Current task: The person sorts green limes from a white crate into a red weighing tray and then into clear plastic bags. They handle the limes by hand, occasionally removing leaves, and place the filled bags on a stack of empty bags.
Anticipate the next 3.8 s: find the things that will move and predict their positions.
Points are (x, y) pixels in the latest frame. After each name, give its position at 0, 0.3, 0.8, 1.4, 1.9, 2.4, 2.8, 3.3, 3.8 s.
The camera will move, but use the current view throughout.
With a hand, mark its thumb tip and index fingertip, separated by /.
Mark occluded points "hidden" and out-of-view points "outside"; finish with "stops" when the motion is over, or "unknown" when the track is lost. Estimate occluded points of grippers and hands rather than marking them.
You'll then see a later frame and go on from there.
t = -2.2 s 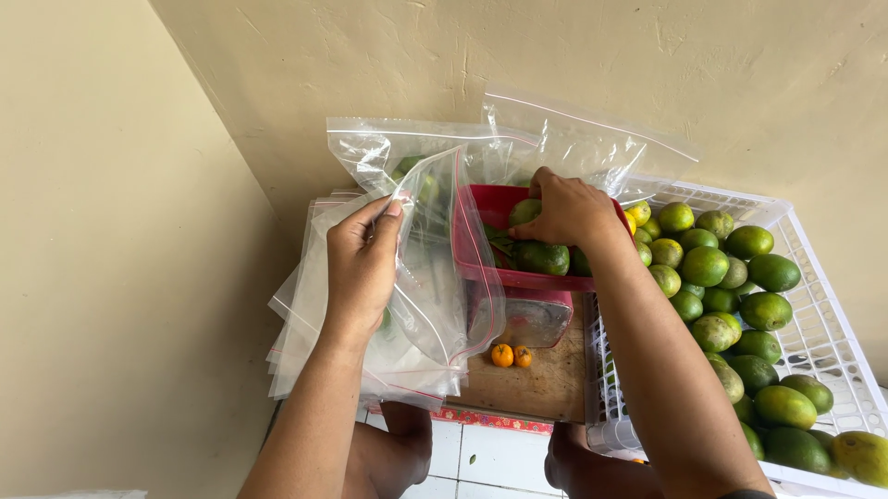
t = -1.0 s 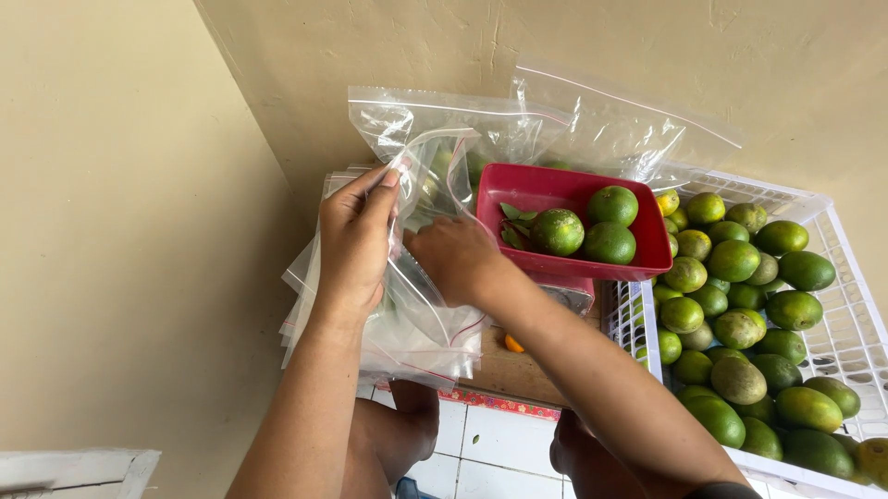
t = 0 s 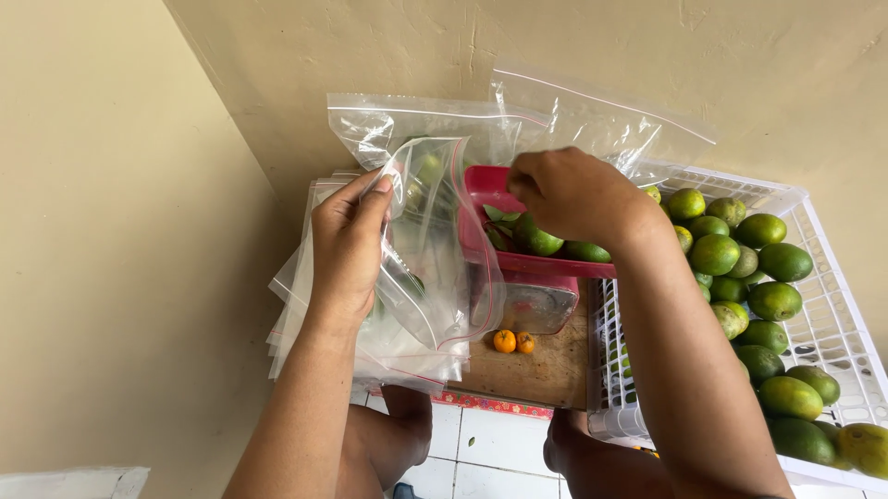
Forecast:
clear zip bag with red seal: (427, 249) (434, 247) (435, 252) (407, 256) (399, 250) (421, 250) (451, 253) (451, 243) (433, 245)
red weighing tray: (544, 225) (544, 225) (544, 225) (544, 225) (544, 225) (637, 139) (627, 139) (572, 175) (560, 209)
green lime with pale patch: (538, 234) (533, 230) (500, 169) hidden hidden hidden hidden hidden hidden
sprig of green leaves: (499, 226) (499, 226) (499, 226) (499, 226) (499, 226) hidden hidden hidden (603, 194)
left hand: (386, 186)/(399, 170) (389, 183)/(402, 166) (397, 186)/(411, 170) (379, 188)/(393, 174) (370, 178)/(379, 154) (370, 182)/(378, 163) (407, 177)/(421, 192) (398, 176)/(410, 161) (374, 171)/(384, 153)
right hand: (521, 191)/(521, 197) (527, 253)/(531, 215) (488, 210)/(474, 142) (428, 303)/(422, 292) (438, 268)/(415, 259) (622, 96)/(681, 62) (647, 145)/(702, 120) (584, 207)/(587, 182) (556, 258)/(538, 239)

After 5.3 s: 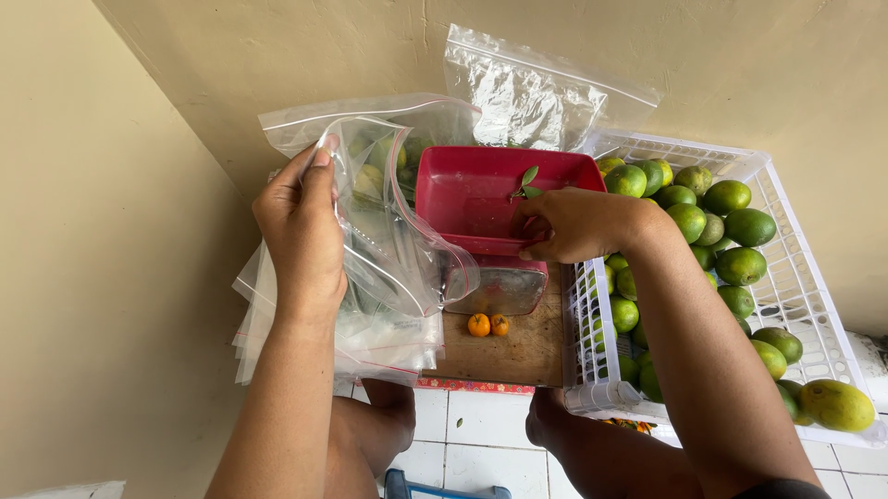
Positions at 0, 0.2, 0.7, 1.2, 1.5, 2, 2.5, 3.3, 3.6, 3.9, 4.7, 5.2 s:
clear zip bag with red seal: (391, 236) (393, 235) (394, 237) (394, 235) (393, 238) (397, 237) (413, 245) (353, 251) (336, 249) (328, 242) (365, 195) (366, 215)
green lime: (626, 182) (626, 182) (626, 182) (619, 180) (621, 178) (617, 183) (658, 185) (349, 278) (320, 248) (297, 255) hidden hidden
left hand: (329, 161)/(333, 137) (328, 161)/(334, 137) (341, 161)/(350, 140) (345, 162)/(353, 142) (340, 170)/(349, 152) (353, 172)/(365, 156) (395, 167)/(403, 150) (332, 190)/(346, 181) (279, 171)/(297, 161) (248, 157)/(268, 147) (268, 64)/(284, 42) (321, 143)/(317, 117)
right hand: (519, 256)/(514, 237) (512, 259)/(513, 233) (586, 147)/(573, 142) (600, 197)/(633, 164) (598, 192)/(629, 172) (592, 202)/(620, 174) (628, 199)/(637, 173) (350, 317)/(332, 276) (295, 291)/(305, 215) (292, 292)/(296, 209) (381, 192)/(398, 199) (372, 264)/(388, 248)

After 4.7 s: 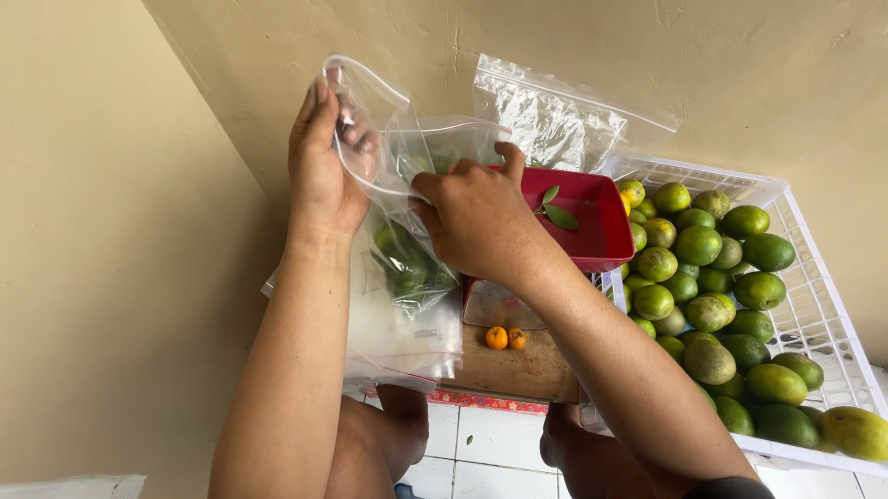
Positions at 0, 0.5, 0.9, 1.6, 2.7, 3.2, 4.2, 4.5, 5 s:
clear zip bag with red seal: (395, 208) (395, 226) (390, 227) (426, 235) (376, 213) stops
large round green lime: (697, 245) (697, 245) (697, 245) (697, 245) (697, 245) (704, 245) (710, 274) (706, 266) (717, 267)
yellow-green lime: hidden hidden hidden hidden (665, 257) (668, 252) (674, 240) (670, 235) (688, 246)
left hand: (326, 88)/(339, 68) (368, 158)/(363, 135) (370, 164)/(367, 149) (432, 174)/(437, 159) (662, 301)/(680, 258) (672, 275)/(666, 249) (666, 201)/(692, 232) (687, 206)/(684, 218) (714, 239)/(690, 207)
right hand: (418, 205)/(432, 212) (408, 271)/(422, 257) (387, 283)/(414, 246) (456, 198)/(458, 182) (685, 313)/(684, 265) (698, 275)/(725, 227) (758, 237)/(704, 259) (724, 247)/(705, 245) (764, 245)/(723, 248)

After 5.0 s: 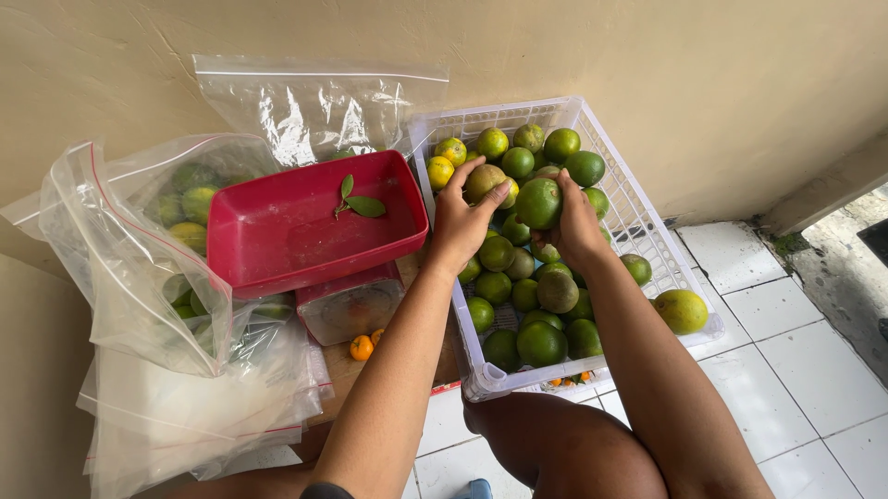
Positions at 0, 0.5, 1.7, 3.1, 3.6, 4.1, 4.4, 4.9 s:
large round green lime: (538, 202) (535, 204) (493, 164) (277, 216) stops
green lime with brownish patch: (483, 183) hidden hidden (490, 215) stops
left hand: (510, 183)/(485, 156) (504, 220)/(495, 205) (448, 182)/(446, 146) (219, 262)/(204, 229) (224, 251)/(208, 228) (233, 243)/(222, 219) (274, 220)/(268, 191) (502, 239)/(516, 211)
right hand: (562, 170)/(536, 184) (527, 182)/(530, 187) (463, 190)/(490, 128) (266, 241)/(263, 189) (284, 237)/(249, 191) (296, 232)/(264, 184) (309, 214)/(290, 167) (527, 231)/(531, 207)

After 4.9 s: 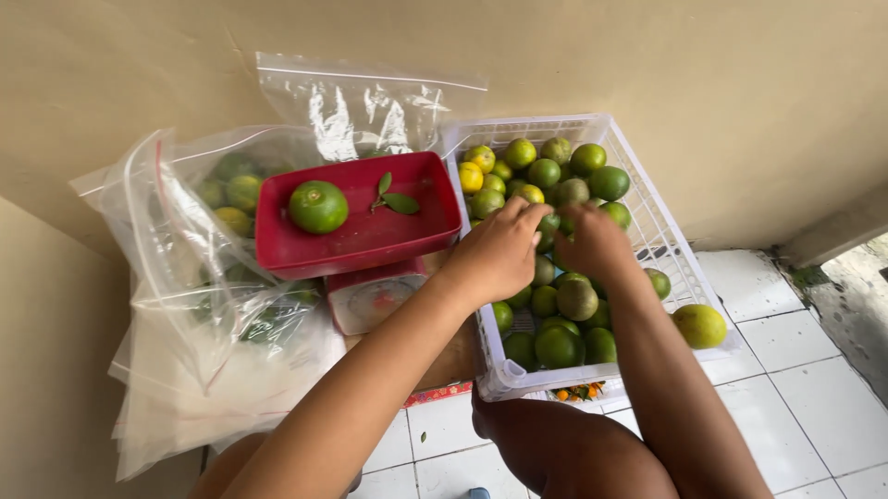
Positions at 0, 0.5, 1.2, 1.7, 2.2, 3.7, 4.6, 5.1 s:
green lime with brownish patch: (516, 219) (516, 219) (516, 219) (514, 214) (519, 213) (517, 206) (509, 195) (507, 194)
dark green lime: hidden hidden hidden hidden hidden (562, 220) (535, 231) hidden
left hand: (532, 239)/(546, 213) (502, 259)/(502, 245) (511, 258)/(503, 229) (533, 228)/(516, 204) (537, 222)/(522, 197) (536, 222)/(521, 184) (528, 214)/(502, 170) (524, 205)/(507, 163)
right hand: (551, 237)/(556, 213) (523, 274)/(515, 232) (554, 242)/(545, 217) (540, 252)/(545, 221) (531, 254)/(537, 216) (584, 190)/(554, 203) (533, 246)/(535, 243) (506, 270)/(509, 248)

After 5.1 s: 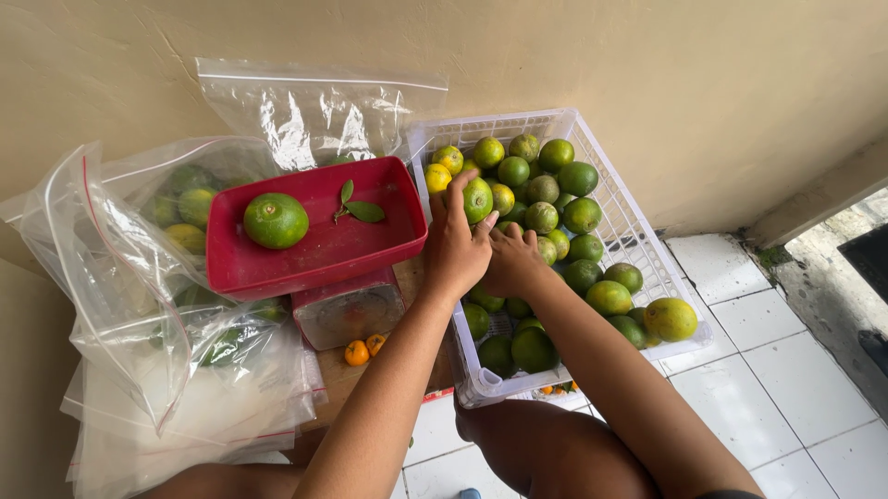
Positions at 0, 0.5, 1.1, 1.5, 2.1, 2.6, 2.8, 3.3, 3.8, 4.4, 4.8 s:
green lime with brownish patch: (476, 200) (476, 199) (487, 210) (489, 216) (492, 211) (505, 215) (515, 214) (496, 167) (280, 223) (281, 252) (277, 254)
left hand: (493, 211)/(473, 169) (495, 203)/(473, 174) (505, 214)/(495, 190) (494, 243)/(491, 192) (497, 236)/(490, 183) (514, 244)/(505, 193) (517, 247)/(515, 191) (465, 235)/(483, 133) (196, 249)/(235, 202) (211, 254)/(241, 225) (218, 265)/(259, 227)
right hand: (482, 275)/(484, 252) (478, 274)/(496, 235) (545, 189)/(518, 193) (521, 199)/(522, 204) (546, 204)/(548, 197) (510, 207)/(507, 191) (517, 203)/(518, 185) (494, 164)/(491, 125) (256, 238)/(290, 189) (253, 257)/(277, 223) (255, 258)/(266, 226)

